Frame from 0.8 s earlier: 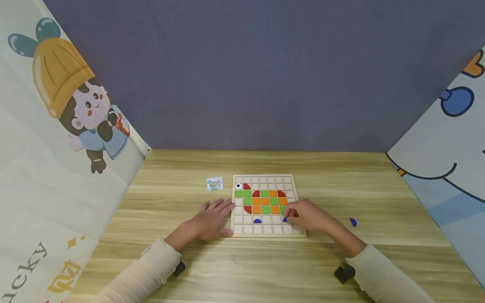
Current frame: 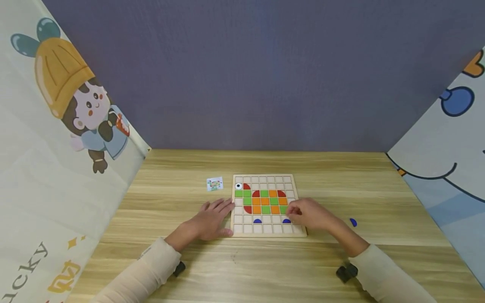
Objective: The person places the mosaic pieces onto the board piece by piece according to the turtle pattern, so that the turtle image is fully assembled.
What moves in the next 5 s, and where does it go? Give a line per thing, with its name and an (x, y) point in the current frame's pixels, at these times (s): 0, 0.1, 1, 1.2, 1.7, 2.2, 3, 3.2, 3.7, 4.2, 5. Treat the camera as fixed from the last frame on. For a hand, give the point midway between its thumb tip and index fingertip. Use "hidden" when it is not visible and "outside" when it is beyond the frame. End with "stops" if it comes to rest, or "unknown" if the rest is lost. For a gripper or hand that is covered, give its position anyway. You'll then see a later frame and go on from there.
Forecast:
blue semicircle mosaic piece: (353, 222) (353, 222) (353, 222) (353, 222) (353, 222) (352, 219) (345, 216) (337, 212) (326, 206) (312, 203) (296, 201)
right hand: (291, 219) (293, 217) (327, 212) (334, 215) (351, 220) (357, 224) (350, 219) (341, 216) (328, 209) (315, 204) (299, 200)

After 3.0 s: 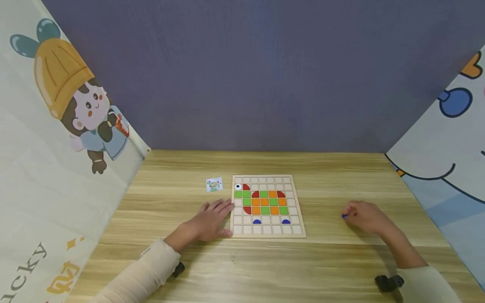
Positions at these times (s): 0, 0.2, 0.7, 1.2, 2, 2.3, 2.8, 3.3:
blue semicircle mosaic piece: (345, 216) (337, 212) (325, 206) (311, 203) (295, 201) (292, 201) (291, 202) hidden
right hand: (349, 220) (340, 216) (328, 209) (315, 204) (299, 201) (295, 202) (295, 203) unknown

